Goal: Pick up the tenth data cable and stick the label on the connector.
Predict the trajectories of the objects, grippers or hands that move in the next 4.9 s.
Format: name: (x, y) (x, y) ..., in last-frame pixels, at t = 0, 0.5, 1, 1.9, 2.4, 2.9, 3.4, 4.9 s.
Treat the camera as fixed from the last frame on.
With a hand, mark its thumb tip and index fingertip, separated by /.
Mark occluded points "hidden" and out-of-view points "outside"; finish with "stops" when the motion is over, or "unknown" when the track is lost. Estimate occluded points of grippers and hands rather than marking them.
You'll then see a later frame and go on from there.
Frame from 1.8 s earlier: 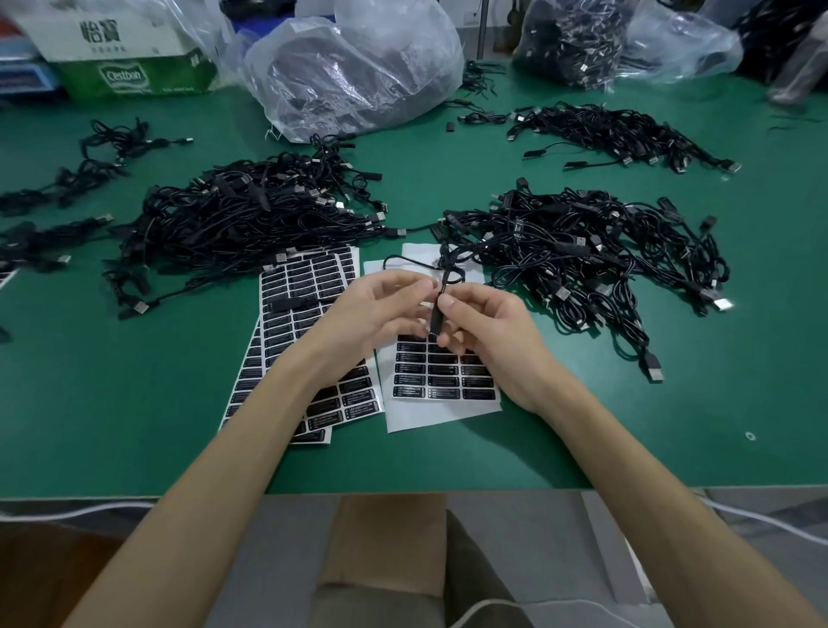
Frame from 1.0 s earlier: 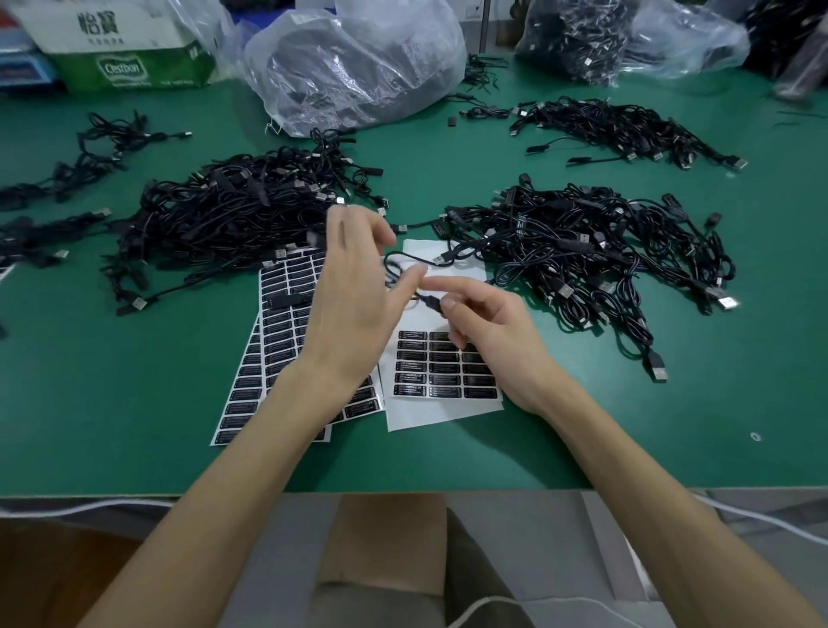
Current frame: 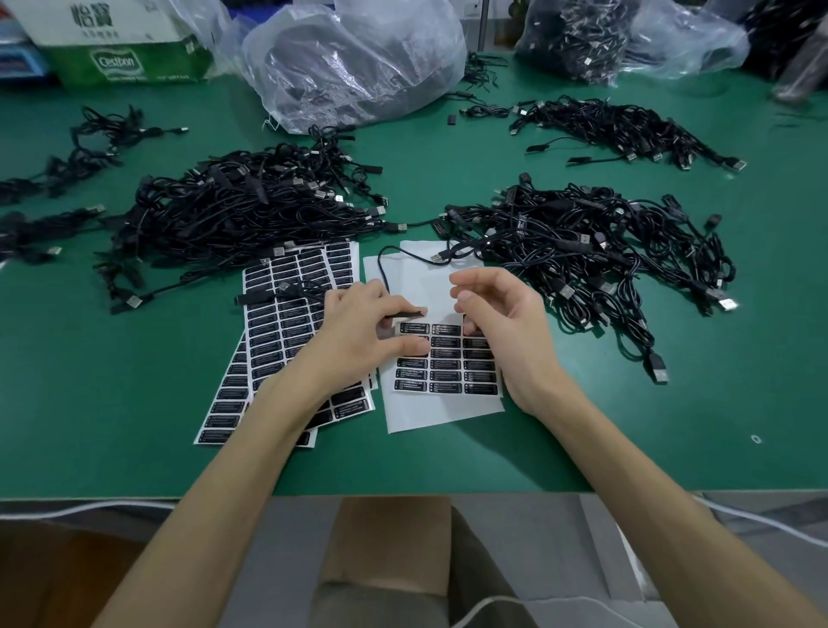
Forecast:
black USB data cable: (401, 315) (398, 311) (397, 314) (401, 293) (406, 300) (418, 312) (419, 305) (411, 313)
small black label sticker: (414, 328) (414, 328) (414, 322) (425, 303) (430, 299) (440, 290) (443, 282) (433, 311)
left hand: (433, 340)/(425, 307) (432, 332)/(416, 307) (430, 339)/(411, 316) (393, 300)/(401, 285) (391, 296)/(408, 292) (419, 322)/(418, 306) (411, 314)/(411, 299) (417, 320)/(421, 312)
right hand: (463, 298)/(455, 283) (432, 326)/(424, 309) (429, 324)/(423, 311) (439, 304)/(435, 313) (441, 301)/(434, 310) (440, 315)/(447, 305) (456, 285)/(454, 295) (448, 308)/(446, 315)

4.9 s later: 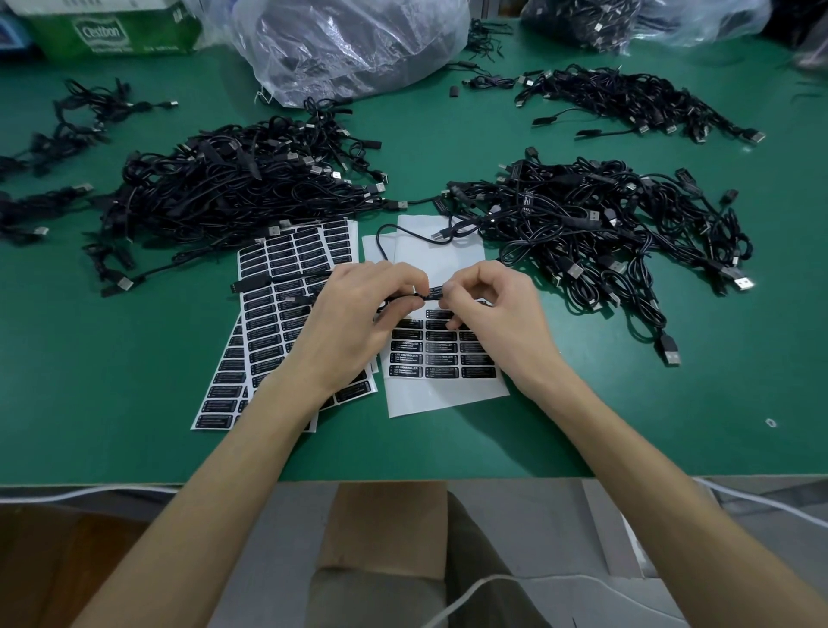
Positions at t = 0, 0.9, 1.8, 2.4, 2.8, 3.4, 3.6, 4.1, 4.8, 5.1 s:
black USB data cable: (411, 294) (413, 293) (413, 299) (409, 302) (413, 296) (415, 294) (409, 290) (412, 300) (406, 271) (395, 259)
small black label sticker: (435, 291) (435, 293) (433, 296) (429, 300) (422, 294) (424, 292) (422, 288) (425, 300) (469, 269) (472, 229)
left hand: (418, 302)/(422, 293) (416, 299)/(423, 293) (419, 307)/(425, 288) (421, 302)/(423, 298) (410, 292)/(410, 297) (410, 292)/(409, 305) (403, 285)/(402, 303) (416, 297)/(412, 306) (386, 282)/(390, 257) (392, 270)/(388, 255)
right hand: (451, 289)/(448, 296) (448, 287)/(449, 297) (449, 293)/(450, 300) (442, 299)/(442, 304) (434, 291)/(437, 305) (437, 285)/(440, 304) (448, 279)/(454, 287) (434, 290)/(430, 298) (487, 263)/(481, 259) (504, 233)/(470, 248)

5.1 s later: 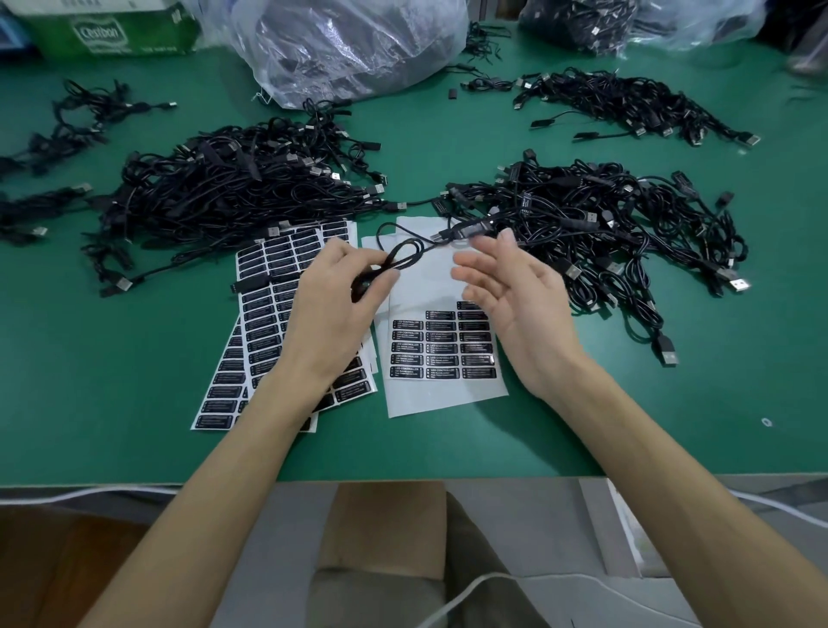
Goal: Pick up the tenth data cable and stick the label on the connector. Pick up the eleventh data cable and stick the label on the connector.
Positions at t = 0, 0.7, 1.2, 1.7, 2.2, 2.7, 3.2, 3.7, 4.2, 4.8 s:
black USB data cable: (395, 260) (484, 221) hidden hidden hidden hidden hidden hidden hidden hidden
black USB data cable: hidden hidden hidden hidden (297, 156) (433, 237) (376, 252) (372, 248) stops
left hand: (391, 271)/(387, 256) (402, 269)/(408, 287) (431, 297)/(429, 295) (254, 201)/(252, 158) (293, 146)/(292, 138) (438, 246)/(425, 276) (415, 276)/(430, 290) (456, 323)/(439, 279) (440, 298)/(437, 282) (438, 294)/(436, 289)
right hand: (503, 234)/(469, 249) (502, 248)/(495, 231) (466, 266)/(454, 247) (460, 276)/(444, 262) (459, 276)/(440, 269) (457, 269)/(445, 260) (497, 253)/(480, 242) (480, 263)/(475, 243) (448, 301)/(439, 284) (444, 295)/(444, 292)

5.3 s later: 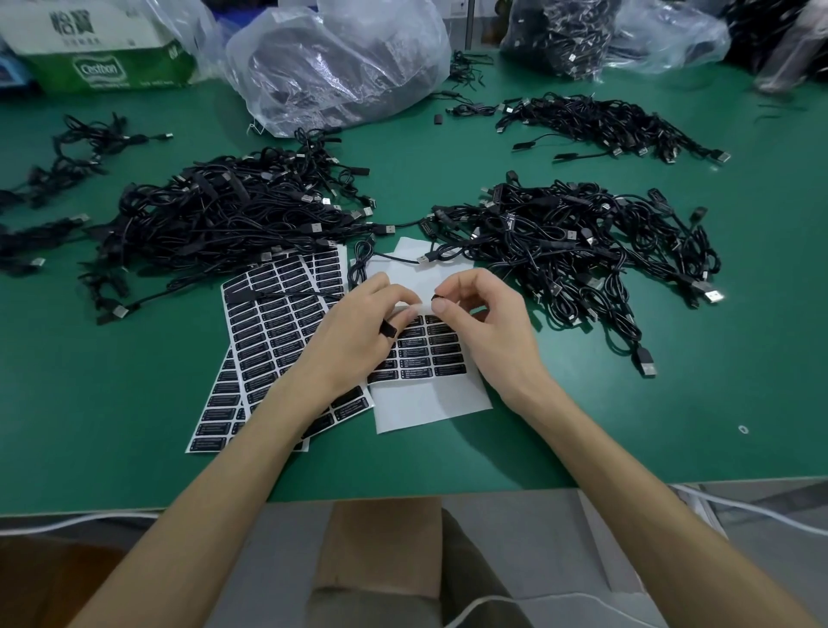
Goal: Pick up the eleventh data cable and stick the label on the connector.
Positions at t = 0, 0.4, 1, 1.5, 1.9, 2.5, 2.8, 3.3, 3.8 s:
black USB data cable: (361, 267) (362, 270) (366, 274) (365, 271) (362, 267) (364, 276) (389, 288) stops
small black label sticker: (440, 300) (414, 310) (429, 318) (460, 289) (458, 279) (442, 291) (460, 286) (450, 289) (442, 287)
partly used white label sheet: (424, 341) (419, 358) (425, 350) stops
left hand: (417, 307)/(420, 299) (396, 328)/(408, 307) (408, 339)/(412, 317) (428, 318)/(423, 309) (417, 308)/(418, 314) (415, 308)/(426, 306) (401, 302)/(411, 295) (401, 295)/(406, 288) (404, 299)/(406, 296)
right hand: (436, 300)/(439, 296) (407, 326)/(409, 301) (407, 336)/(414, 296) (436, 301)/(450, 270) (456, 292)/(459, 269) (433, 311)/(443, 281) (448, 300)/(457, 275) (446, 301)/(453, 277) (448, 292)/(456, 278)

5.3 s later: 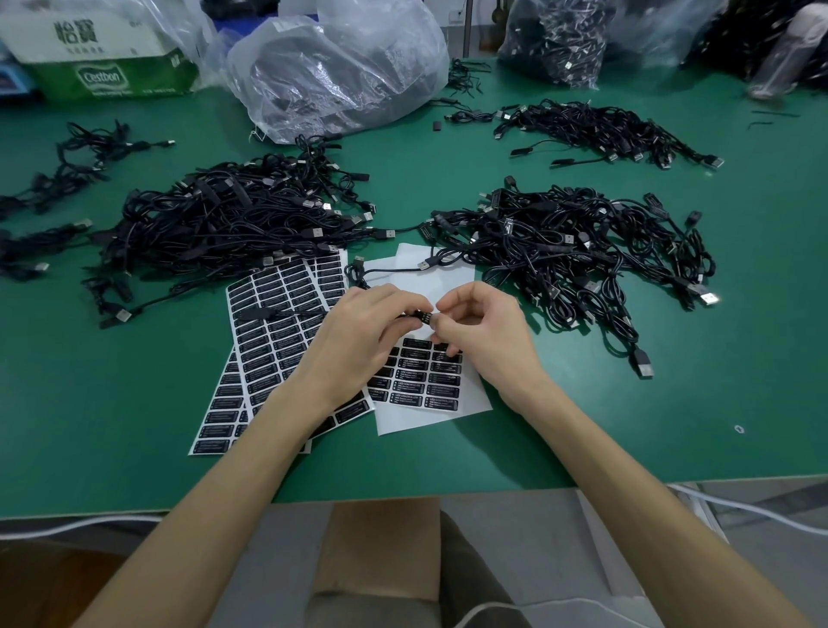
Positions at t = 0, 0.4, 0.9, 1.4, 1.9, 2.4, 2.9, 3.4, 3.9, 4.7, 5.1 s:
black USB data cable: (365, 281) (365, 282) (364, 281) (364, 282) (390, 310) (391, 310) (390, 310) (392, 313) stops

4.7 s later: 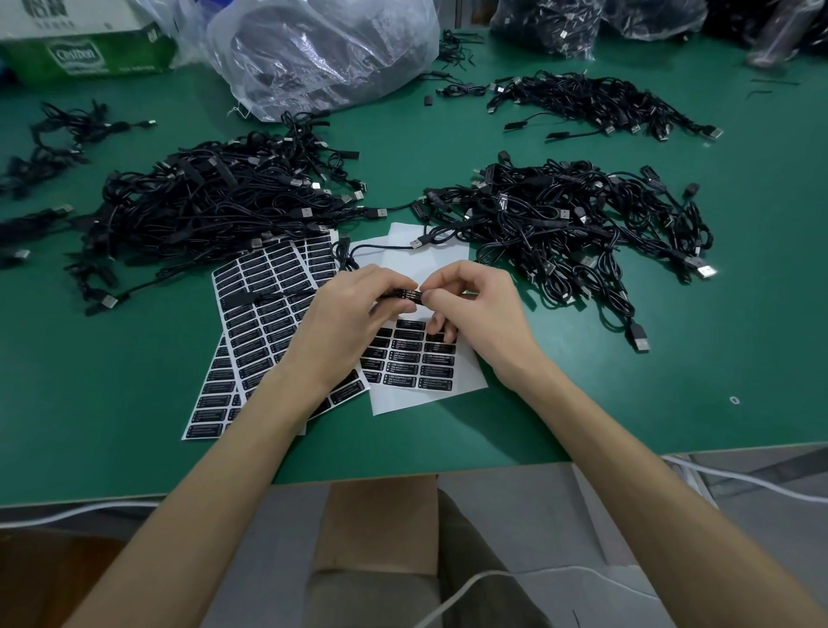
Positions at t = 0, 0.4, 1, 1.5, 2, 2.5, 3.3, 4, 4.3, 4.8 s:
black USB data cable: (392, 293) (390, 295) (393, 292) (393, 293) (394, 293) (394, 293) (393, 294) (388, 285) (377, 290) (375, 289)
left hand: (407, 305)/(407, 286) (409, 307)/(407, 285) (407, 302)/(408, 283) (408, 303)/(410, 289) (408, 301)/(408, 289) (410, 303)/(407, 287) (410, 304)/(409, 289) (412, 293)/(408, 276) (397, 281)/(402, 280) (394, 283)/(405, 282)
right hand: (432, 299)/(423, 294) (429, 297)/(421, 291) (435, 298)/(425, 293) (434, 304)/(428, 293) (433, 301)/(430, 293) (432, 300)/(430, 292) (431, 302)/(429, 295) (428, 288)/(423, 289) (433, 277)/(417, 283) (438, 279)/(422, 282)

